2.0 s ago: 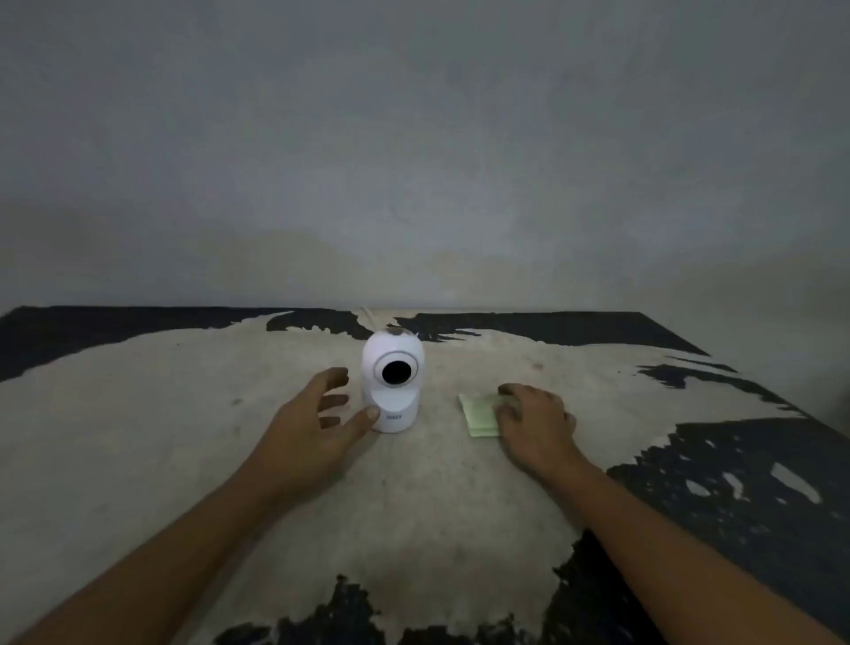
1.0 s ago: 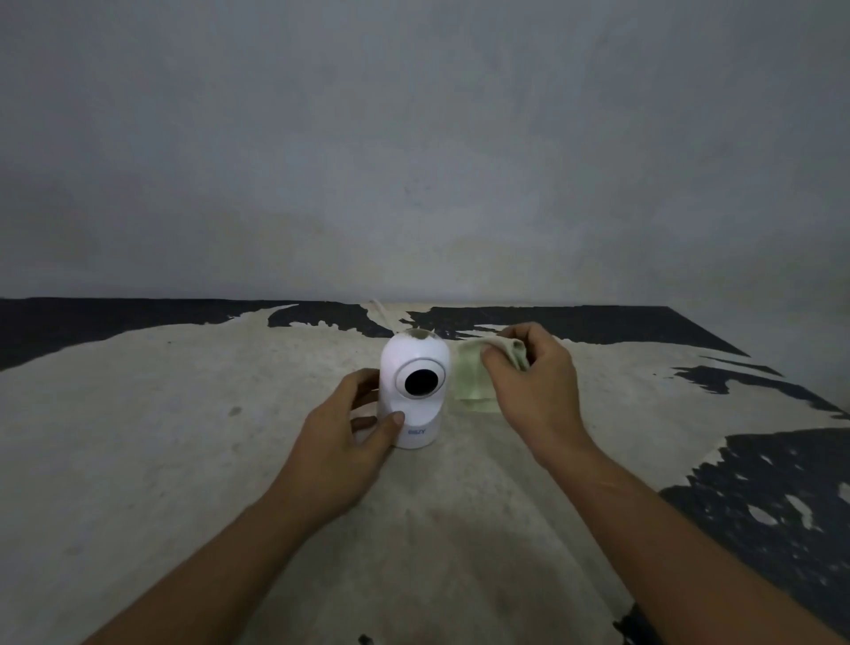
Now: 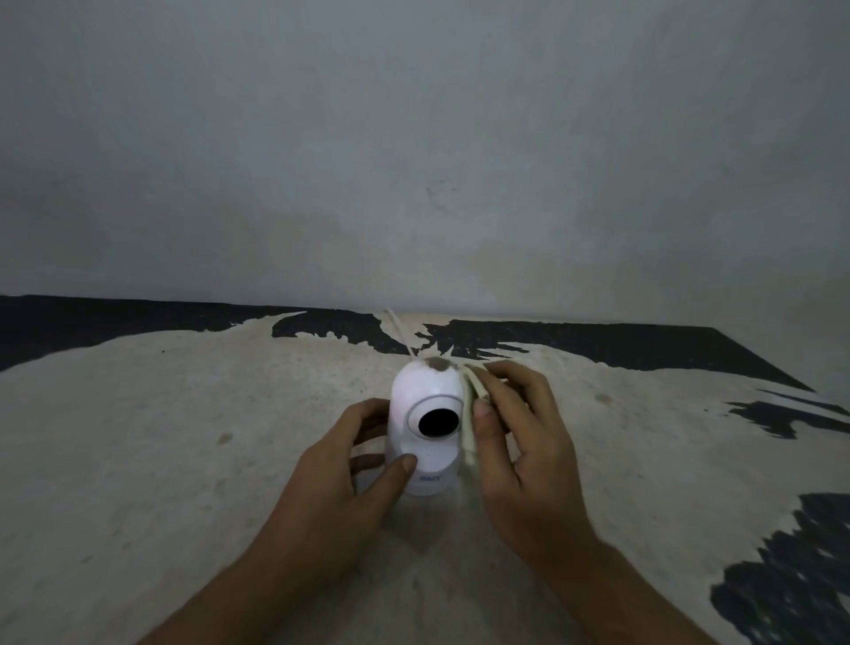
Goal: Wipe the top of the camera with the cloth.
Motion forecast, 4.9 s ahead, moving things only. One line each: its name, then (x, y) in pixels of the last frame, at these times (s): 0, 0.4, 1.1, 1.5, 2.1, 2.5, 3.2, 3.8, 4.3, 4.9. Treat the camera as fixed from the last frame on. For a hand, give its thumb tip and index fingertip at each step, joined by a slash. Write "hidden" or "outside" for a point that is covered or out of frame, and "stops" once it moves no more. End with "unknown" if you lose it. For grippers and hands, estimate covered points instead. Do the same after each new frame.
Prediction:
light green cloth: (470, 410) (477, 393) (477, 413) (460, 407) (459, 404) (452, 402) (465, 392) (467, 393) (465, 396) (468, 385)
right hand: (480, 403)/(471, 364) (494, 403)/(482, 365) (485, 418)/(475, 375) (463, 423)/(472, 368) (451, 426)/(457, 372) (455, 430)/(455, 379) (480, 417)/(471, 373) (472, 411)/(468, 369) (465, 418)/(462, 375) (480, 408)/(463, 367)

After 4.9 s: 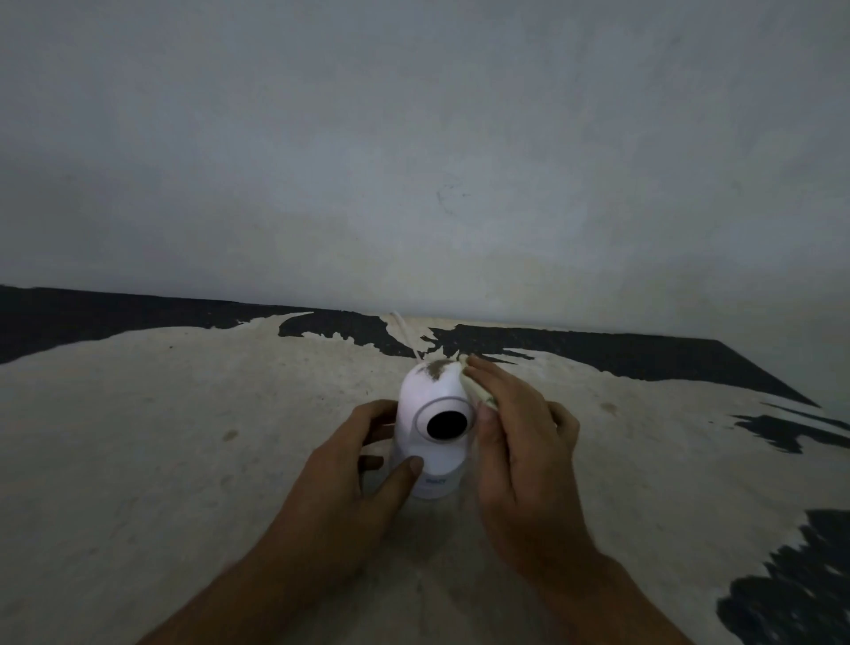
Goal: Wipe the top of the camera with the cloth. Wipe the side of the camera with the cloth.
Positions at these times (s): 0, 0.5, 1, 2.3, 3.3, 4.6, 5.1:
light green cloth: (478, 388) (467, 392) (482, 382) (477, 370) (483, 374) (432, 420) (428, 412)
right hand: (489, 411)/(473, 370) (477, 417)/(461, 372) (490, 404)/(474, 361) (490, 379)/(462, 354) (494, 389)/(472, 362) (434, 430)/(448, 373) (430, 435)/(432, 388)

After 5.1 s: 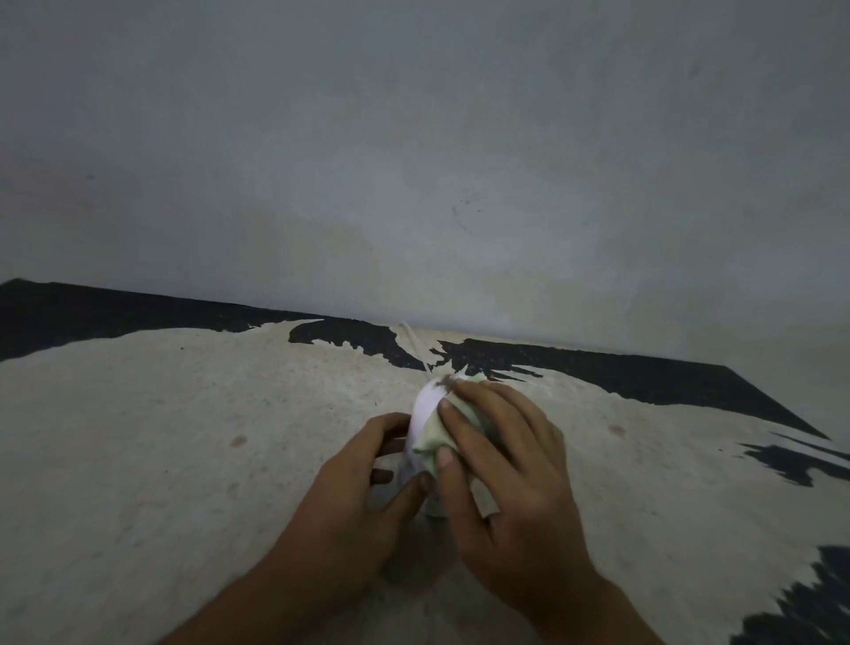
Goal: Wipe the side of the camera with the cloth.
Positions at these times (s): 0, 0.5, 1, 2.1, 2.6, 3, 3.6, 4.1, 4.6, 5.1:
light green cloth: (442, 428) (450, 409) (472, 403) (489, 403) (483, 389) (458, 386) (463, 409) (468, 367) (457, 367) (450, 379)
left hand: (435, 468)/(429, 420) (439, 472)/(422, 412) (439, 469)/(421, 409) (441, 471)/(425, 413) (440, 470)/(420, 411) (440, 470)/(400, 391) (442, 471)/(390, 389) (435, 470)/(385, 386) (440, 475)/(366, 375) (438, 475)/(375, 378)
right hand: (444, 453)/(447, 404) (442, 452)/(442, 412) (452, 446)/(437, 417) (501, 392)/(475, 378) (485, 361)/(464, 366) (458, 353)/(437, 365) (476, 400)/(463, 381) (402, 456)/(397, 437) (412, 457)/(395, 429) (406, 485)/(394, 447)

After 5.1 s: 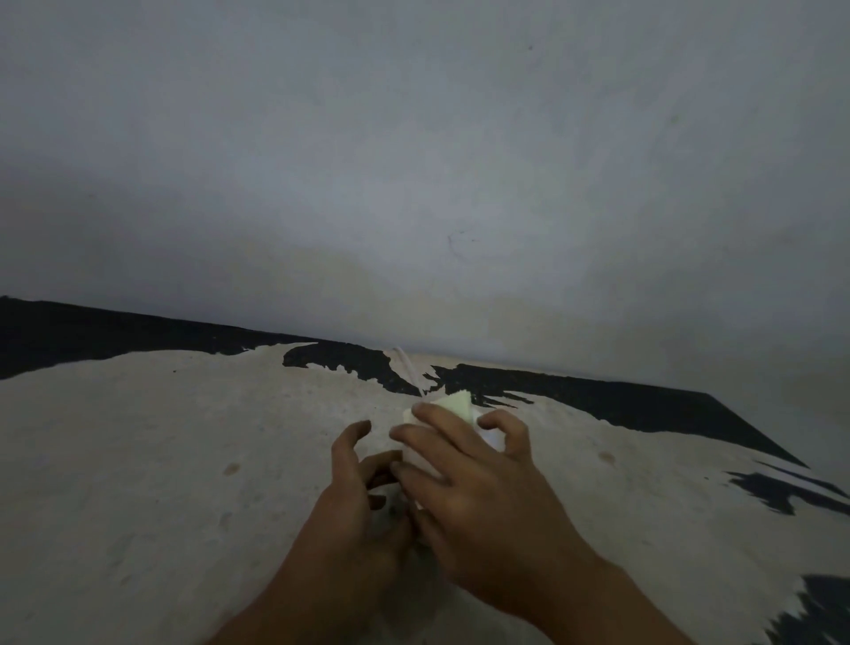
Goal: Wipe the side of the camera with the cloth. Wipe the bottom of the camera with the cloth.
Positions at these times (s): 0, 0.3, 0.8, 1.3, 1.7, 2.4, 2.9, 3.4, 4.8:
light green cloth: (449, 408) (458, 423) (483, 440) (459, 511) (473, 488) (485, 490) (495, 477) (512, 494) (508, 478)
left hand: (436, 505)/(374, 406) (439, 502)/(376, 411) (440, 504)/(382, 413) (441, 516)/(393, 424) (440, 514)/(395, 425) (438, 515)/(397, 434) stops
right hand: (405, 516)/(393, 477) (456, 402)/(429, 394) (497, 444)/(479, 410) (480, 496)/(458, 467) (489, 481)/(477, 446) (501, 477)/(486, 449) (495, 465)/(503, 423) (493, 489)/(498, 463) (500, 490)/(493, 456)

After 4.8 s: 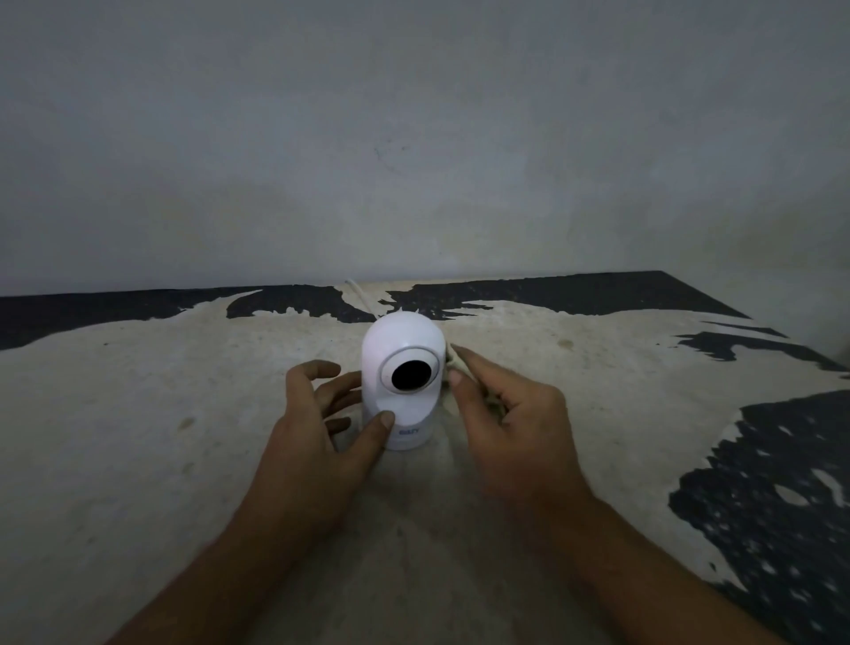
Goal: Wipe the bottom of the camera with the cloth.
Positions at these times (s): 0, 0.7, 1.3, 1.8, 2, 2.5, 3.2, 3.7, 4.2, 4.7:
light green cloth: (456, 372) (444, 410) (439, 403) (444, 438) (431, 444) (416, 456) (373, 436) (381, 383) (388, 401) (468, 398)
left hand: (395, 419)/(344, 356) (396, 418)/(344, 358) (391, 419)/(339, 359) (392, 417)/(342, 361) (393, 417)/(343, 362) (394, 416)/(344, 359) (356, 408)/(337, 346) (369, 417)/(338, 345) (365, 419)/(342, 347) (402, 421)/(348, 351)
right hand: (450, 385)/(438, 355) (446, 392)/(440, 345) (439, 391)/(438, 345) (435, 402)/(437, 383) (423, 411)/(424, 396) (405, 440)/(403, 419) (381, 435)/(380, 408) (390, 412)/(393, 380) (388, 424)/(388, 400) (460, 377)/(461, 367)

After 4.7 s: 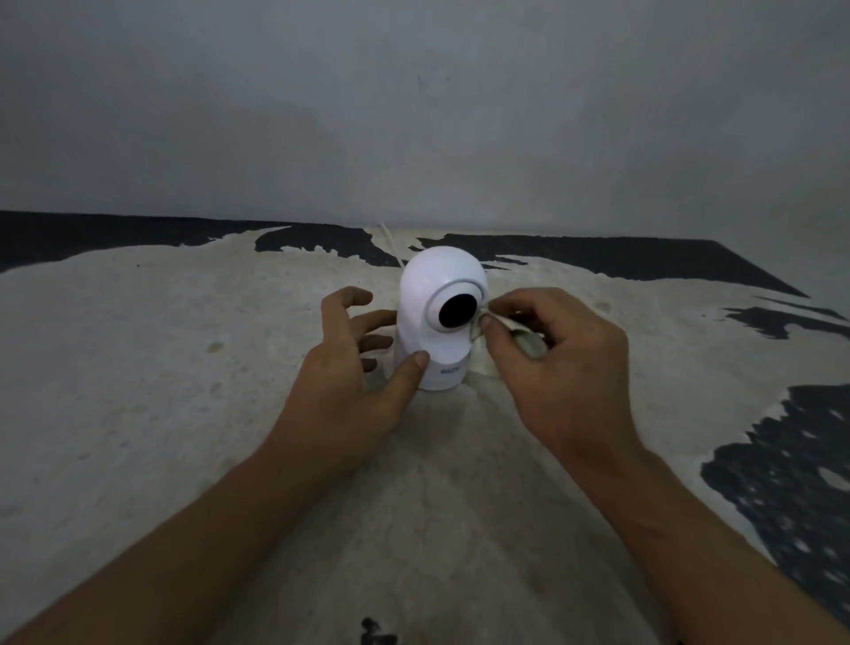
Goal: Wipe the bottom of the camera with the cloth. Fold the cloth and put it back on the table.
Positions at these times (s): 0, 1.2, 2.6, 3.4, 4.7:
light green cloth: (502, 344) (469, 356) (443, 242) (472, 281) (607, 378)
left hand: (432, 361)/(379, 285) (424, 353)/(376, 283) (428, 350)/(370, 282) (429, 352)/(370, 279) (581, 338)/(539, 307)
right hand: (496, 322)/(498, 312) (485, 330)/(466, 308) (454, 226)/(433, 241) (483, 333)/(457, 308) (630, 380)/(617, 320)

